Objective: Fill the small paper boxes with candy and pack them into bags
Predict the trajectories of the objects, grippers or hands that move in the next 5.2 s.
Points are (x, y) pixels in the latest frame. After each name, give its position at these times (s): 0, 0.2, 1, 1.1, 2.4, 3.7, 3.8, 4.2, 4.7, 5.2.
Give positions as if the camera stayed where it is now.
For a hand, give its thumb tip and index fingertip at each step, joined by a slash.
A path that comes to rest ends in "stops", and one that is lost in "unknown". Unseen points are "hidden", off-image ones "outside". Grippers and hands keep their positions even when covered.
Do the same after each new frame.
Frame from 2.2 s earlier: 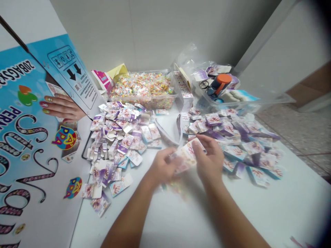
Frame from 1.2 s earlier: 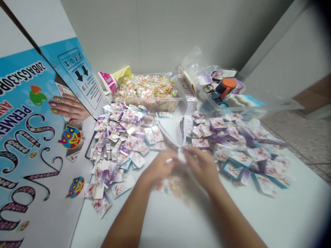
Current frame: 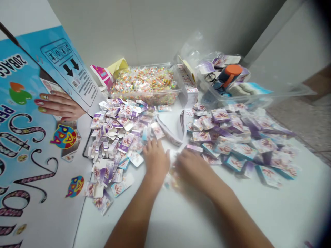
small purple and blue paper box: hidden hidden hidden hidden (169, 146) (180, 155) (183, 155) (177, 150) (178, 152) (179, 154)
nail sticker sheet: hidden hidden hidden hidden (188, 149) (200, 150) (198, 152) (187, 149) (187, 155) (187, 158)
left hand: (167, 149)/(161, 144) (165, 150)/(164, 146) (168, 151)/(162, 146) (167, 151)/(161, 145) (184, 153)/(176, 142) (195, 164)/(193, 165) (198, 170)/(193, 161) (189, 162)/(189, 151) (184, 158)/(184, 154) (186, 163)/(187, 155)
right hand: (180, 165)/(180, 167) (181, 164)/(179, 165) (178, 159)/(180, 168) (178, 159)/(180, 167) (184, 152)/(181, 147) (194, 149)/(198, 148) (191, 151)/(198, 147) (185, 151)/(182, 146) (183, 154)/(179, 153) (184, 155)/(183, 156)

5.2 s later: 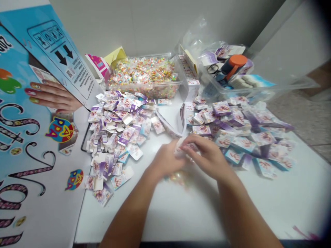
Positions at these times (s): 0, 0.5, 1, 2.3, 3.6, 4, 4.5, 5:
small purple and blue paper box: (179, 147) (171, 141) (170, 144) (173, 143) (170, 144) (173, 146) (171, 146) (170, 145)
left hand: (185, 156)/(187, 149) (180, 147)/(178, 139) (172, 147)/(176, 143) (169, 141)/(179, 143) (157, 134)/(175, 143) (162, 135)/(178, 144) (157, 133)/(177, 143) (161, 136)/(178, 147)
right hand: (184, 148)/(182, 149) (178, 147)/(170, 141) (174, 150)/(174, 145) (180, 150)/(173, 144) (176, 149)/(171, 147) (179, 147)/(178, 147) (173, 153)/(169, 143) (173, 148)/(171, 147)

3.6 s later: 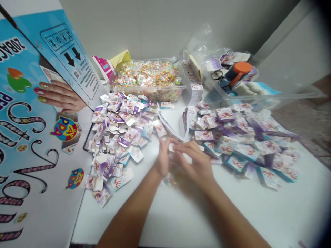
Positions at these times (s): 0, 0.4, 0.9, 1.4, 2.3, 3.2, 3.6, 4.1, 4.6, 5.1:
small purple and blue paper box: (172, 148) (176, 150) (173, 150) (173, 149) (171, 151) (179, 153) (181, 155) (183, 151) (198, 144) (215, 145)
left hand: (160, 137)/(178, 147) (165, 138)/(181, 148) (161, 136)/(180, 147) (164, 139)/(181, 151) (166, 135)/(175, 150) (180, 145)/(178, 148) (183, 147)/(181, 150) (182, 146)/(182, 149) (166, 138)/(168, 139) (162, 136)/(161, 136)
right hand: (179, 154)/(174, 151) (182, 151)/(180, 151) (176, 157)/(171, 147) (176, 152)/(173, 151) (172, 160)/(165, 154) (184, 150)/(186, 150) (183, 150)/(189, 154) (186, 148)/(182, 146) (207, 140)/(206, 141) (235, 134)/(233, 133)

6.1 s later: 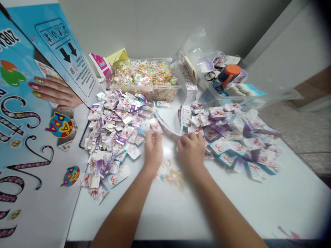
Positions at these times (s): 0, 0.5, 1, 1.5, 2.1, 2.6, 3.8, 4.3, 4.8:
small purple and blue paper box: (156, 126) (156, 126) (156, 126) (156, 126) (156, 126) (156, 126) (158, 124) (177, 138) (171, 141)
nail sticker sheet: hidden (185, 144) (182, 132) (184, 140) (173, 141) (181, 140) hidden (192, 140) (180, 143)
left hand: (160, 132)/(159, 136) (180, 148)/(182, 137) (177, 143)/(179, 144) (176, 142)/(178, 146) (169, 142)/(169, 141) (169, 146)/(165, 134) (165, 135)/(162, 134) (179, 144)/(179, 140) (179, 148)/(177, 141)
right hand: (179, 139)/(180, 143) (192, 148)/(199, 142) (183, 145)/(179, 136) (186, 142)/(187, 137) (178, 150)/(170, 138) (186, 147)/(179, 143) (175, 154)/(175, 158) (185, 140)/(190, 134) (178, 145)/(175, 139)

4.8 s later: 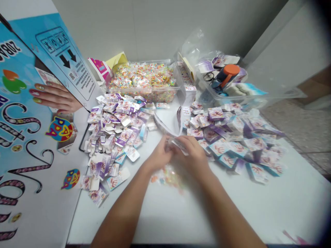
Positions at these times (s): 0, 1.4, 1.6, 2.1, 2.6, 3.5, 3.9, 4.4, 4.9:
small purple and blue paper box: (169, 143) (171, 146) (167, 141) (168, 143) (167, 146) (164, 143) (167, 146) (161, 143) (163, 147)
left hand: (177, 150)/(176, 143) (180, 151)/(184, 144) (174, 149)/(178, 140) (180, 150)/(182, 146) (180, 152)/(179, 146) (178, 150)/(175, 140) (176, 151)/(175, 148) (173, 149)/(172, 142) (172, 150)/(174, 150)
right hand: (176, 147)/(174, 141) (176, 149)/(175, 138) (175, 149)/(169, 145) (176, 146)/(176, 146) (177, 148)/(176, 148) (172, 153)/(166, 145) (170, 153)/(172, 147) (168, 152)/(164, 137) (169, 153)/(165, 149)

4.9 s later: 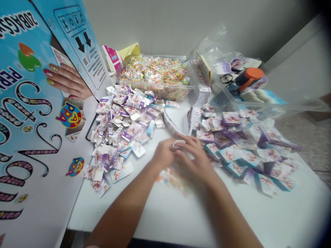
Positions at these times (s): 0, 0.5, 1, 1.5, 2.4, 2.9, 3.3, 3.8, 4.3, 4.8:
left hand: (180, 150)/(182, 150) (183, 153)/(184, 155) (184, 150)/(185, 148) (181, 151)/(182, 144) (162, 133)/(181, 142) (172, 140)/(184, 144) (173, 139)/(182, 143) (177, 142)/(186, 147) (168, 136)/(177, 144) (163, 135)/(178, 144)
right hand: (178, 152)/(173, 148) (179, 151)/(174, 153) (181, 150)/(177, 147) (177, 152)/(172, 145) (178, 151)/(175, 149) (180, 147)/(181, 148) (179, 150)/(182, 155) (182, 147)/(183, 150) (174, 151)/(171, 148) (175, 152)/(174, 147)

